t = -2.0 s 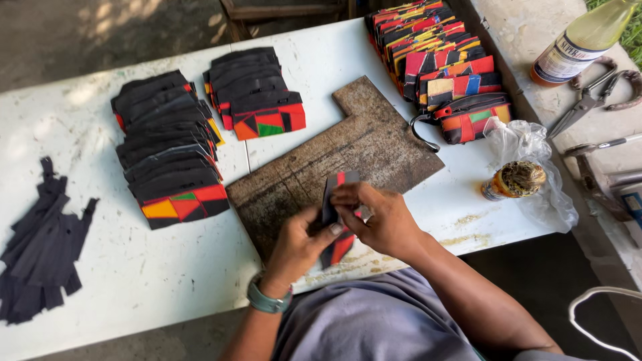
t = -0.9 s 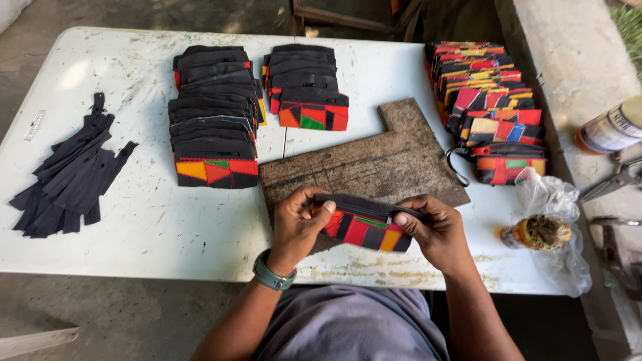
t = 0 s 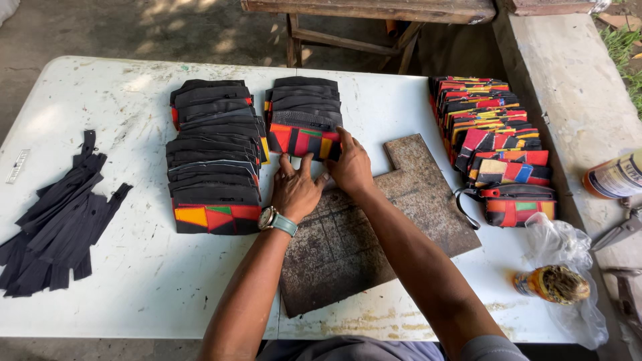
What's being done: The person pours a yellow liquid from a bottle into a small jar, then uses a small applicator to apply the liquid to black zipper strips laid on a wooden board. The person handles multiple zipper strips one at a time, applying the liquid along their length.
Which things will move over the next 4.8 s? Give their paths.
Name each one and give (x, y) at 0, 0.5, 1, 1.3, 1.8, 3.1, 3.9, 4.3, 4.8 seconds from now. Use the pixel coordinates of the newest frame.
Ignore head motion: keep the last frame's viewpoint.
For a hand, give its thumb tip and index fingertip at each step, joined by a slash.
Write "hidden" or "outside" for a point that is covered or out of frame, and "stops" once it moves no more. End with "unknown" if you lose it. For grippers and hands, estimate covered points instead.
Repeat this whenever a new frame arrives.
patchwork zipper pouch: (305, 137) (298, 127) (298, 127) (298, 127) (298, 127) (298, 127) (302, 126) (302, 122) (283, 125)
large stack of black-topped pouches: (215, 156) (215, 156) (215, 156) (212, 150) (224, 160) (160, 90) stops
small stack of black-topped pouches: (304, 102) (304, 102) (304, 102) (304, 102) (304, 102) (304, 102) (311, 96) (287, 95) (252, 113)
left hand: (327, 175)/(308, 152) (322, 195)/(311, 169) (187, 208)/(139, 174) (165, 82)/(135, 87) (208, 99)/(188, 96) (121, 106)/(73, 115) (305, 81)/(289, 84) (281, 105)/(265, 85) (240, 131)/(215, 104)
right hand: (328, 164)/(341, 126) (336, 158)/(354, 124) (290, 193)/(298, 142) (231, 230)/(246, 167) (241, 214)/(245, 165) (256, 158)/(261, 112) (290, 153)/(310, 116) (268, 153)/(298, 112) (265, 180)/(283, 115)

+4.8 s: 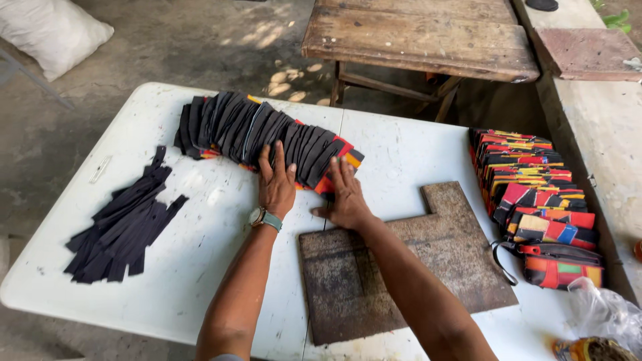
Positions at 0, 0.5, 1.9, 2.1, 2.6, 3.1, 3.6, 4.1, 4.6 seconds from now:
patchwork zipper pouch: (336, 165) (332, 159) (330, 140) stops
small stack of black-topped pouches: (308, 152) (304, 149) (301, 133) stops
bunch of black zipper strips: (124, 223) (124, 223) (127, 218) (129, 218) (180, 209) (196, 215) (192, 215) (221, 253) (221, 253)
left hand: (295, 166)/(277, 142) (301, 199)/(258, 179) (126, 212)/(60, 217) (132, 205)/(83, 209) (146, 173)/(139, 177) (162, 170)/(150, 163) (232, 215)/(186, 178) (219, 209)/(189, 179) (191, 167)/(176, 156)
right hand: (311, 212)/(335, 156) (321, 191)/(329, 159) (350, 194)/(354, 172) (350, 195)/(353, 173) (350, 195)/(352, 177) (346, 196)/(347, 184) (343, 203)/(345, 180) (304, 242)/(297, 212) (313, 225)/(290, 202)

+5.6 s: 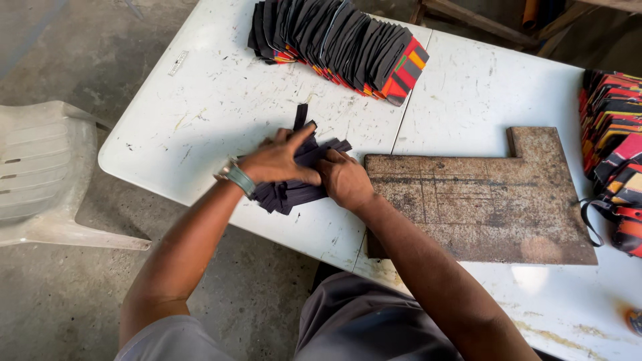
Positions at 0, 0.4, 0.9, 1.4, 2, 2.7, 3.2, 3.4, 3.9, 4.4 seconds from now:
bunch of black zipper strips: (298, 170) (294, 163) (336, 163) (517, 91) (517, 142) (501, 122) stops
worn brown work board: (473, 206) (473, 206) (473, 206) (473, 206) (473, 206) (464, 204) (466, 209) (466, 207) (462, 208) (446, 205)
left hand: (320, 179)/(312, 125) (313, 170)/(312, 143) (329, 175)/(333, 147) (491, 106)/(512, 65) (527, 153)/(530, 105) (393, 180)/(389, 157) (398, 181)/(394, 160) (399, 175)/(398, 156) (397, 176)/(395, 157) (392, 175)/(389, 155)
right hand: (320, 173)/(316, 166) (352, 178)/(347, 159) (442, 176)/(448, 162) (472, 204)/(479, 187) (504, 243)/(509, 233) (540, 242)/(574, 237) (548, 241)/(572, 245) (556, 248)/(580, 252) (536, 261)/(563, 240) (598, 275)/(625, 263)

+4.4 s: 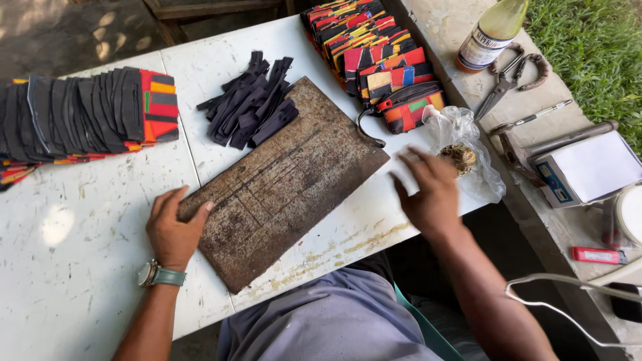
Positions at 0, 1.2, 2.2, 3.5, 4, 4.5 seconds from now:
small glass jar: (447, 165) hidden (333, 177) (332, 138) stops
glue-crusted jar lid: (460, 158) (345, 263) (427, 171) stops
glass bottle of yellow liquid: (492, 36) (492, 36) (492, 36) (492, 36) (444, 45) (412, 72)
small pale bottle stopper: outside outside outside outside (387, 65) (357, 115)
left hand: (204, 205)/(185, 191) (348, 298)/(356, 262) (353, 197)/(336, 145) (346, 152)/(333, 118) (343, 127)/(325, 96) (361, 119)/(349, 128)
right hand: (389, 177)/(397, 156) (320, 281)/(325, 271) (413, 176)/(432, 139) (457, 33)/outside (433, 62)/(445, 15) (397, 97)/(388, 61)

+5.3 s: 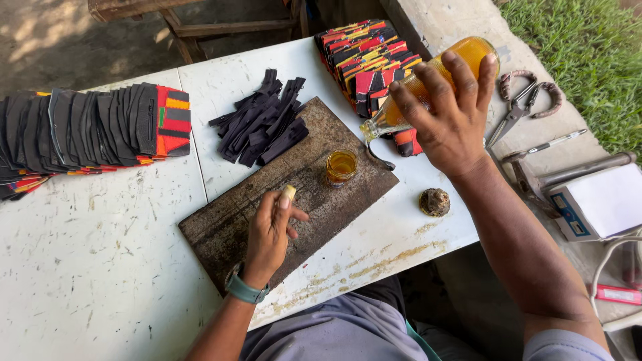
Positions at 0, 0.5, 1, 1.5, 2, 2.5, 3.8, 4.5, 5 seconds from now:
glass bottle of yellow liquid: (436, 85) (413, 90) (414, 87) (415, 87) (414, 86) (399, 98) stops
small pale bottle stopper: (288, 194) (299, 214) stops
left hand: (283, 199)/(296, 202) (302, 222)/(296, 209) stops
right hand: (406, 105)/(396, 85) (389, 117)/(374, 103) (391, 117)/(370, 102) (390, 119)/(370, 102) (388, 119)/(366, 102) (376, 139)/(355, 117) (376, 137)/(350, 122) (377, 145)/(354, 123) (378, 138)/(356, 121)

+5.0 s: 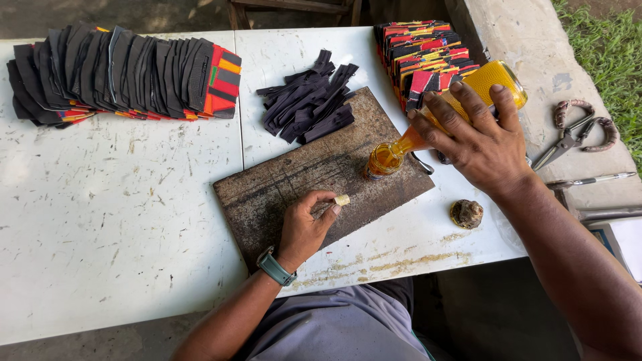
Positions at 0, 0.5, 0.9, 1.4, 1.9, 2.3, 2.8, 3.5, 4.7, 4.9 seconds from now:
right hand: (432, 138)/(415, 117) (433, 136)/(416, 115) (432, 136)/(416, 114) (433, 135)/(417, 112) (439, 129)/(417, 109) (437, 127)/(418, 109) (442, 127)/(417, 107) (439, 132)/(417, 109) stops

